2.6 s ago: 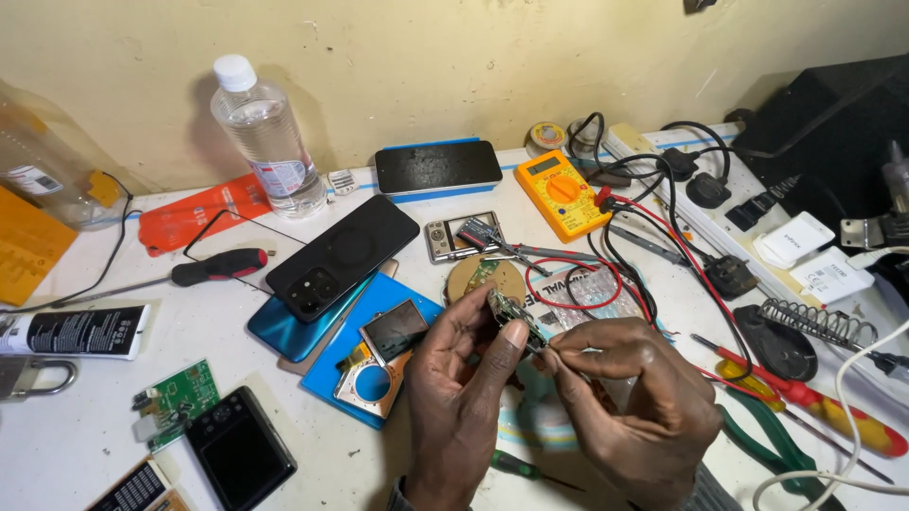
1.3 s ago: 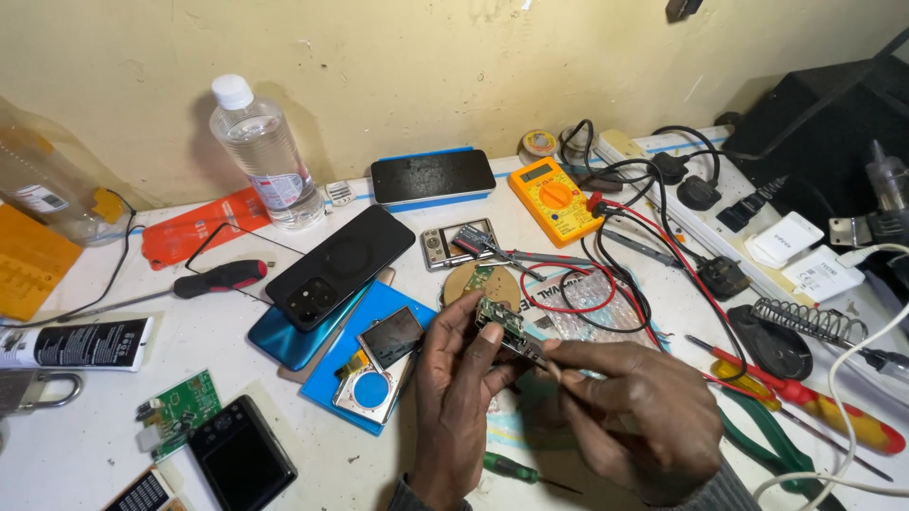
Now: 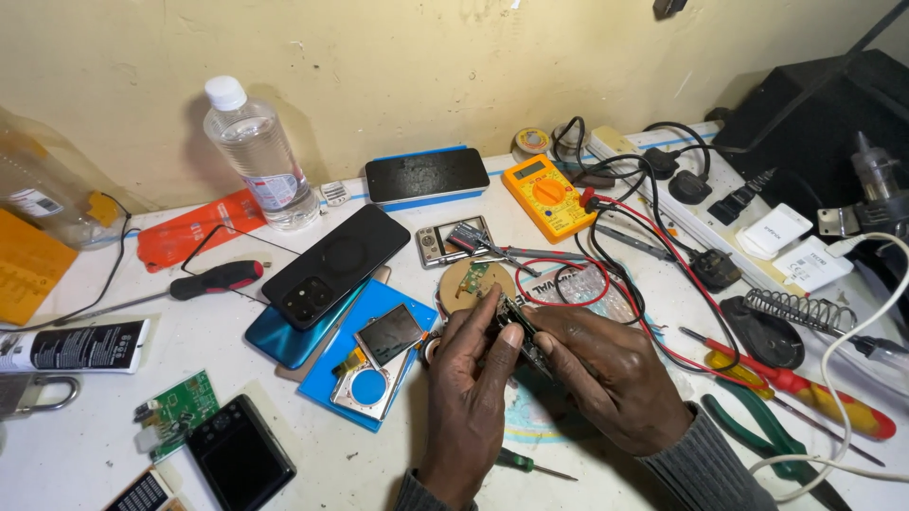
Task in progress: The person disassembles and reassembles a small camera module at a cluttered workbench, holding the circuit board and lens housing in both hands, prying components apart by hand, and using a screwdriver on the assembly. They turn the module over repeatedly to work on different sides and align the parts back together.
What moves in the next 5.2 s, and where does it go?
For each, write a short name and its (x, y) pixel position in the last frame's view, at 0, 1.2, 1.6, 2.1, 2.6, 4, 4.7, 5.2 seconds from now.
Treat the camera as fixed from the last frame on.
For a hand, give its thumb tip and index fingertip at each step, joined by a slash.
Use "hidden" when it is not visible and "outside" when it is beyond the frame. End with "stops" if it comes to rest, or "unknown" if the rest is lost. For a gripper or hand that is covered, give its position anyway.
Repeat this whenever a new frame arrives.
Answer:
camera module with green circuit board: (523, 335) (512, 336) (510, 341) (513, 342) (508, 344) (527, 332) (528, 332) (536, 320)
thin metal tweezers: hidden (564, 320) (551, 336) (548, 352) (544, 353) hidden hidden hidden
left hand: (510, 330)/(499, 285) (472, 312)/(493, 276) (480, 312)/(497, 275) (480, 317)/(495, 285) (476, 317)/(493, 289) (539, 355)/(515, 296) (544, 363)/(511, 298) (510, 341)/(494, 275)
right hand: (549, 347)/(526, 323) (581, 325)/(593, 311) (569, 343)/(582, 336) (557, 359)/(569, 355) (559, 379)/(559, 368) (543, 360)/(540, 316) (547, 359)/(535, 319) (556, 353)/(545, 310)

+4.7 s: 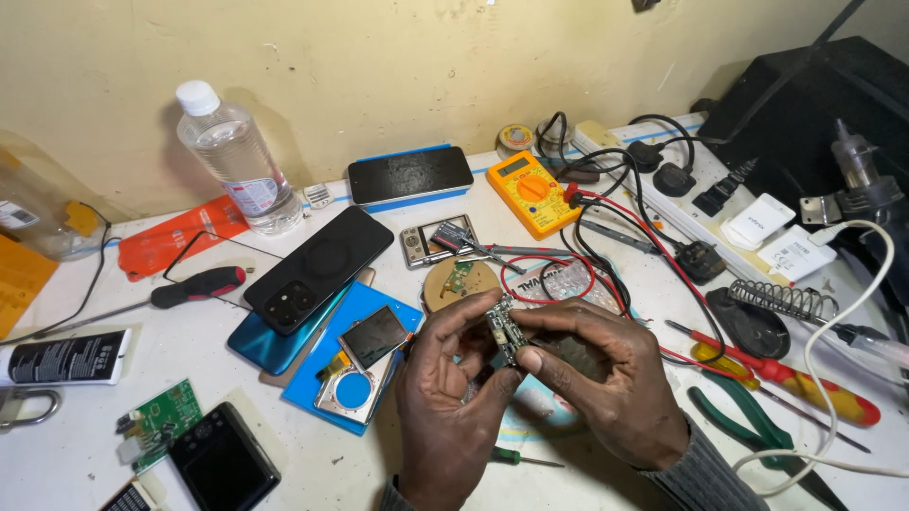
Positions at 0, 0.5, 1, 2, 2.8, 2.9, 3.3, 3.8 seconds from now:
camera module with green circuit board: (506, 331) (514, 318) (494, 324) (424, 301) (450, 307) (453, 306) (456, 304) (457, 315)
left hand: (522, 362)/(488, 296) (485, 340)/(473, 274) (512, 362)/(468, 273) (396, 309)/(412, 268) (409, 315)/(428, 292) (413, 315)/(435, 281) (428, 324)/(441, 270) (418, 321)/(429, 270)
right hand: (525, 357)/(514, 317) (534, 351)/(523, 307) (536, 373)/(520, 315) (486, 397)/(490, 406) (560, 348)/(554, 383) (564, 348)/(557, 382) (570, 339)/(565, 378) (525, 336)/(530, 357)

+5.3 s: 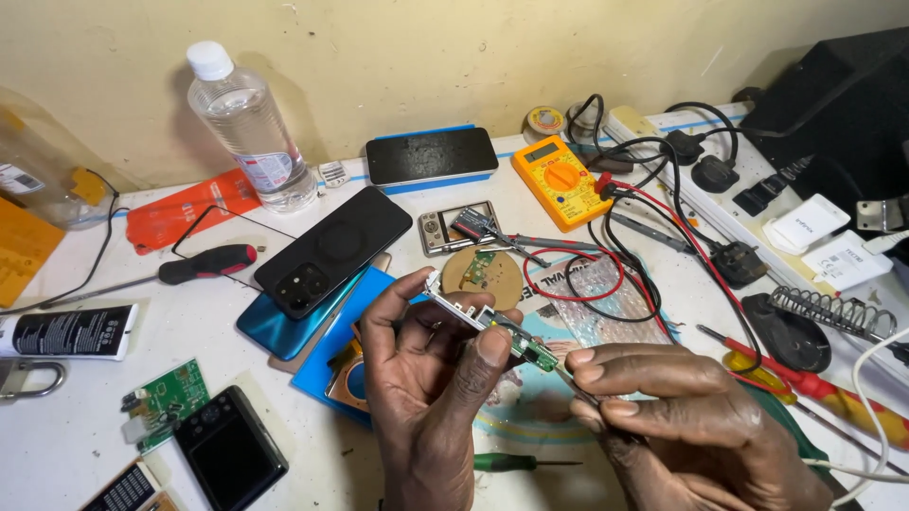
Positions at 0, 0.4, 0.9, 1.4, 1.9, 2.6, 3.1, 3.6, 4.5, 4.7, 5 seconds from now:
camera module with green circuit board: (493, 324) (482, 335) (470, 361) (471, 369) (483, 361) (487, 354) (502, 358) (499, 360) (507, 364) (510, 365) (516, 367)
thin metal tweezers: (582, 393) (590, 394) (579, 390) (572, 395) (578, 405) (557, 406) (578, 389) (572, 379) (563, 396) stops
left hand: (492, 341)/(428, 278) (498, 343)/(422, 301) (479, 337)/(418, 326) (487, 345)/(421, 331) (495, 351)/(423, 322) (509, 343)/(465, 307) (456, 331)/(462, 327) (464, 335)/(466, 328) (474, 333)/(465, 338) (481, 341)/(469, 341) (488, 345)/(478, 337)
right hand: (580, 416)/(613, 409) (591, 406)/(625, 408) (578, 403)/(614, 403) (563, 410)/(598, 407) (568, 426)/(598, 420) (546, 420)/(569, 424) (564, 404)/(590, 413) (570, 389)/(606, 406) (549, 398)/(582, 412) (541, 400)/(572, 417) (553, 401)/(570, 420)

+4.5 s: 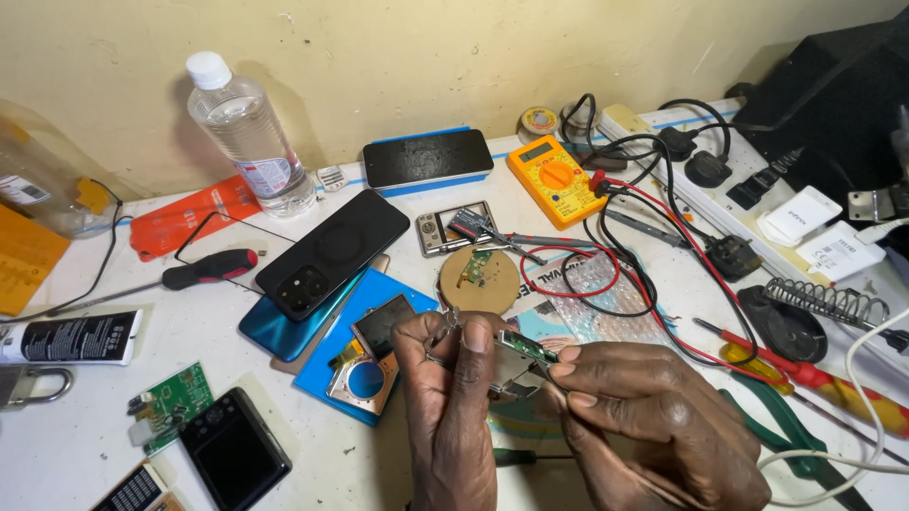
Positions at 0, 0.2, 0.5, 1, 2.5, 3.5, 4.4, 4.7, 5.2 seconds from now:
camera module with green circuit board: (503, 358) (506, 358) (512, 360) (517, 360) (519, 324) (533, 327) stops
thin metal tweezers: (557, 386) (555, 388) (555, 391) (561, 389) (571, 380) (593, 369) (589, 377) (588, 381) (600, 378)
left hand: (471, 329)/(462, 335) (477, 336)/(467, 337) (484, 340)/(475, 333) (485, 348)/(475, 330) (503, 344)/(469, 302) (532, 369)/(487, 288) (543, 362)/(493, 300) stops
right hand: (543, 388)/(576, 400) (536, 391)/(566, 406) (547, 391)/(564, 408) (551, 403)/(567, 413) (556, 391)/(589, 400) (584, 377)/(629, 392) (568, 389)/(605, 398) (570, 388)/(604, 396) (574, 380)/(617, 396)

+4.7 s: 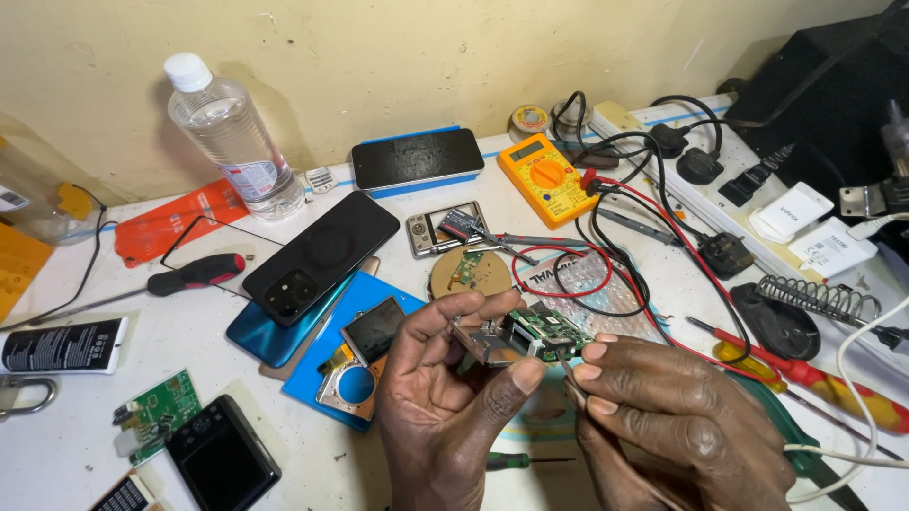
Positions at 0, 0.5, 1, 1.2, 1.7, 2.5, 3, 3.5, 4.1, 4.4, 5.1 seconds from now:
camera module with green circuit board: (523, 335) (522, 335) (524, 339) (525, 338) (525, 337) (524, 337) (526, 342) (538, 349) (491, 337) (497, 341) (513, 350)
thin metal tweezers: (575, 387) (589, 384) (587, 389) (585, 387) (587, 393) (569, 391) (567, 393) (565, 391) (589, 320) (571, 317) (553, 346)
left hand: (530, 368)/(480, 305) (525, 366)/(478, 301) (528, 366)/(487, 298) (529, 366)/(488, 297) (529, 366)/(486, 297) (522, 361)/(484, 303) (528, 359)/(488, 311) (526, 359)/(501, 325) (463, 331)/(464, 278) (476, 332)/(475, 289) (491, 351)/(498, 320)
right hand: (558, 394)/(592, 403) (563, 386)/(605, 403) (573, 400)/(606, 403) (570, 403)/(602, 397) (566, 384)/(594, 393) (554, 389)/(588, 408) (555, 401)/(581, 412) (556, 405)/(569, 413) (599, 328)/(627, 324) (600, 321)/(604, 314) (588, 367)/(612, 359)

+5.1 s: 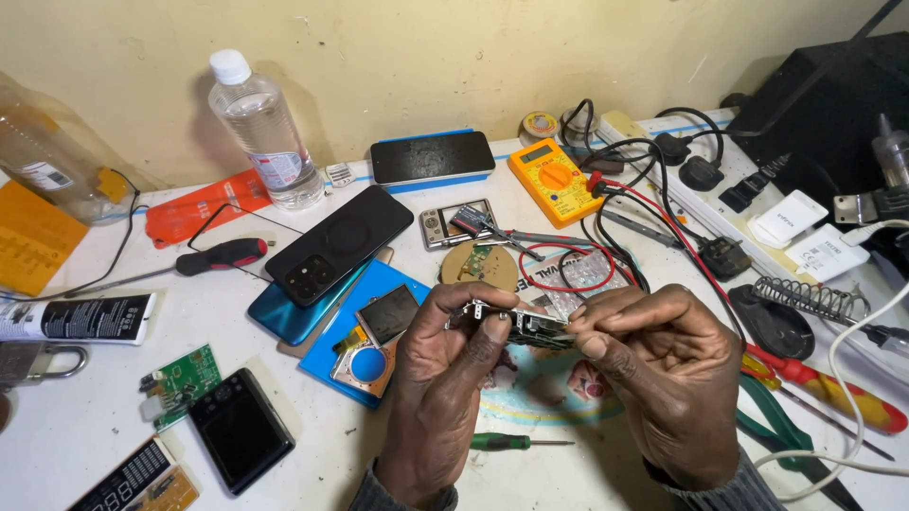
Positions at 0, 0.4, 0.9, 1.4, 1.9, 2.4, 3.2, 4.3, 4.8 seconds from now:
camera module with green circuit board: (520, 324) (520, 332) (528, 345) (499, 333) (503, 329) (524, 328) (519, 320) (505, 270) (517, 281)
thin metal tweezers: (557, 322) (557, 342) (559, 353) (554, 337) (616, 308) (583, 349) (588, 305) (549, 288) (554, 297)
left hand: (500, 322)/(506, 298) (515, 327)/(528, 302) (523, 331)/(536, 298) (484, 307)/(486, 285) (551, 345)/(507, 287) (545, 346)/(517, 281) (497, 331)/(503, 287) (485, 244)/(512, 240) (502, 253)/(515, 256)
right hand: (588, 342)/(610, 334) (579, 352)/(605, 348) (579, 379)/(607, 363) (581, 352)/(606, 345) (622, 316)/(624, 285) (592, 367)/(617, 355) (602, 314)/(615, 292) (564, 300)/(583, 308) (559, 303)/(578, 310)

